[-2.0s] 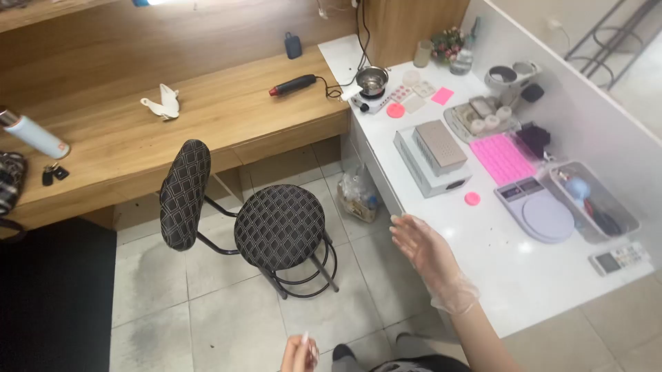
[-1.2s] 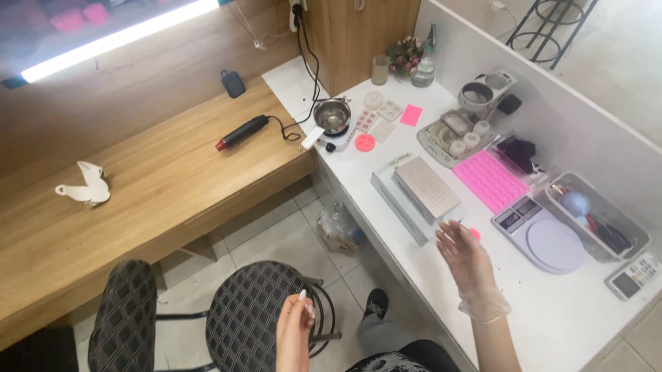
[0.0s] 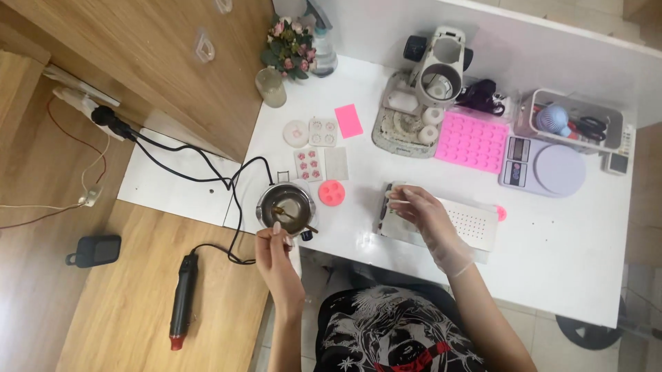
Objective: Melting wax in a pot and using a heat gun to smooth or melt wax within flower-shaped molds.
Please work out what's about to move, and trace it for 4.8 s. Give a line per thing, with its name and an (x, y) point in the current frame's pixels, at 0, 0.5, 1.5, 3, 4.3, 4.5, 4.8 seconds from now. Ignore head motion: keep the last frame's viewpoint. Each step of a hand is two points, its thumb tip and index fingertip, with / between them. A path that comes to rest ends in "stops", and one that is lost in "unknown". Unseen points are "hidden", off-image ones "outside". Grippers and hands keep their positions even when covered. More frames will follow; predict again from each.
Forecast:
round coral silicone mold: (331, 192) (331, 192) (487, 142) (441, 148) (356, 197) stops
left hand: (275, 229)/(281, 237) (255, 241)/(280, 251) (332, 221)/(349, 234) (337, 247)/(333, 236) (319, 242)/(322, 238) stops
right hand: (408, 191)/(394, 188) (360, 197)/(381, 173) (505, 157)/(491, 141) (459, 161)/(449, 159) (366, 191)/(365, 182) stops

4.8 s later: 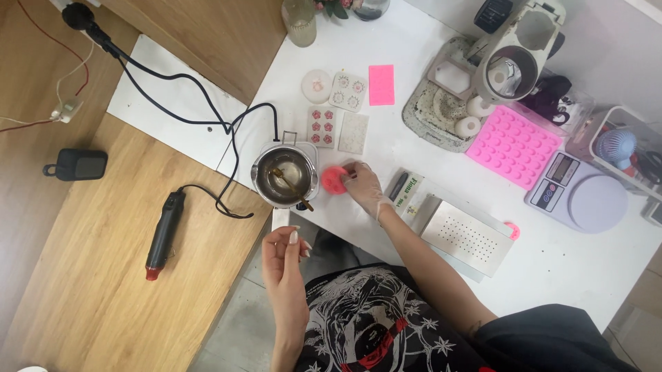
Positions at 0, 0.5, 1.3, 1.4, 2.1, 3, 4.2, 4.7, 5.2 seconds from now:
clear mold with six pink flowers: (322, 126) (322, 126) (322, 126) (320, 123) (340, 131) (473, 244) (471, 239) (451, 225) (451, 225)
left hand: (293, 238)/(295, 232) (279, 239)/(281, 231) (231, 256)/(232, 249) (228, 255)/(228, 248) (239, 243)/(241, 236) (394, 245)/(397, 240) (433, 267)/(433, 257) (405, 269)/(406, 260) (258, 255)/(277, 250)
right hand: (343, 175)/(346, 170) (348, 177)/(350, 172) (320, 140)/(316, 94) (324, 139)/(320, 98) (346, 129)/(352, 117) (506, 258)/(498, 256) (501, 245)/(499, 247) (497, 240)/(496, 239) (404, 228)/(411, 221)

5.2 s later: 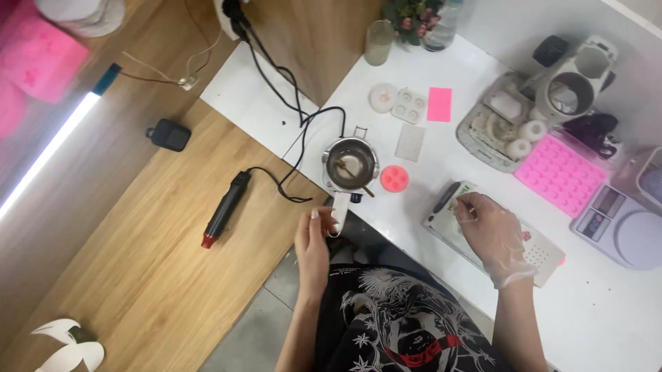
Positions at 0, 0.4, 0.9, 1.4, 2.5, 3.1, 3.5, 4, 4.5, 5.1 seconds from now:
black heat gun with red nozzle: (225, 209) (225, 209) (221, 192) (216, 169) (613, 115) (631, 199) (582, 216) (581, 222) (591, 207) (534, 200)
left hand: (314, 213)/(331, 213) (213, 217)/(221, 217) (179, 237)/(192, 238) (171, 249)/(183, 248) (305, 211)/(312, 215) (526, 229)/(519, 185) (462, 199)/(460, 178) (442, 204)/(443, 196) (514, 230)/(501, 197) (522, 201)/(502, 186)
right hand: (454, 204)/(459, 202) (328, 195)/(319, 199) (214, 176)/(235, 182) (202, 161)/(208, 164) outside/(614, 77) (655, 184)/(577, 151) (608, 174)/(533, 180) (587, 174)/(539, 174) (526, 207)/(513, 178) (506, 213)/(544, 174)

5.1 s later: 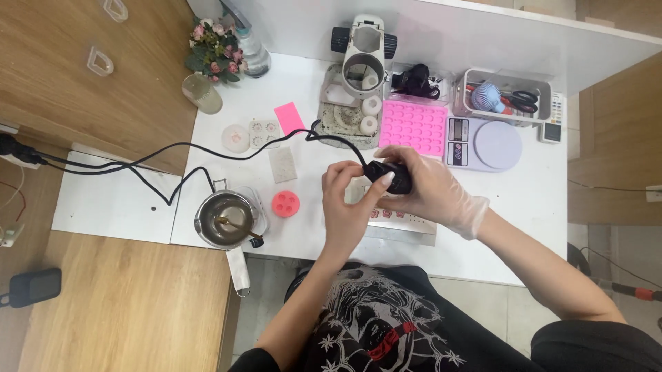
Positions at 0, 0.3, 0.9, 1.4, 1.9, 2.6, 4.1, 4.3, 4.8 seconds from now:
black heat gun with red nozzle: (391, 178) (415, 220) (417, 223) (426, 168) (446, 174) (444, 148) (441, 141) (447, 115) (421, 169)
left hand: (386, 180)/(367, 174) (369, 180)/(369, 183) (330, 214)/(336, 213) (313, 227)/(317, 217) (315, 226)/(320, 215) (312, 229)/(316, 218) (317, 232)/(321, 221) stops
right hand: (382, 196)/(389, 150) (422, 192)/(386, 225) (395, 241)/(378, 210) (402, 166)/(418, 150) (433, 129)/(391, 133) (399, 163)/(410, 128) (396, 152)/(393, 127) (426, 117)/(429, 84) (425, 114)/(398, 136)

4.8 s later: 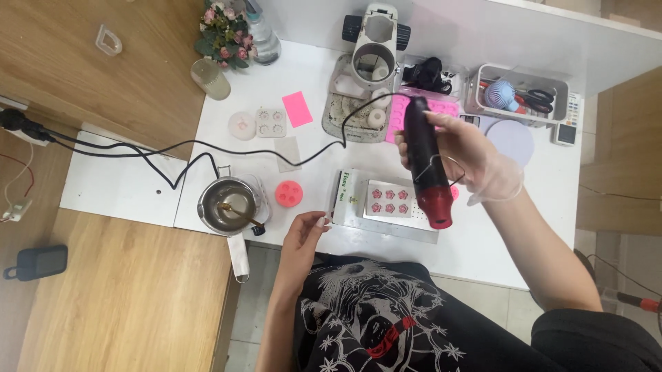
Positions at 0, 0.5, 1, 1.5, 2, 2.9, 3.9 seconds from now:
black heat gun with red nozzle: (426, 163) (421, 144) (429, 145) (423, 138) (395, 172) (414, 159) (431, 159)
left hand: (320, 223)/(324, 214) (320, 223)/(323, 215) (322, 225)/(327, 217) (340, 228)/(343, 221) (356, 216)/(357, 209) (349, 222)/(351, 216) (344, 221)/(346, 215)
right hand: (433, 107)/(404, 129) (407, 130)/(407, 109) (430, 134)/(423, 102) (456, 122)/(414, 111) (425, 176)/(395, 149) (433, 164)/(415, 139) (452, 162)/(440, 135)

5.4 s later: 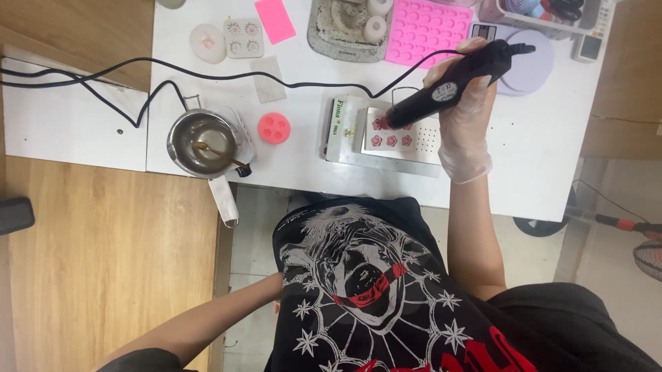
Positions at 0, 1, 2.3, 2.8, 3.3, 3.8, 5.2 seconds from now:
black heat gun with red nozzle: (449, 87) (461, 92) (459, 94) (462, 95) (472, 96) stops
right hand: (485, 85)/(463, 56) (503, 89)/(475, 63) (498, 94)/(472, 67) (504, 94)/(476, 68) (516, 95)/(487, 72) stops

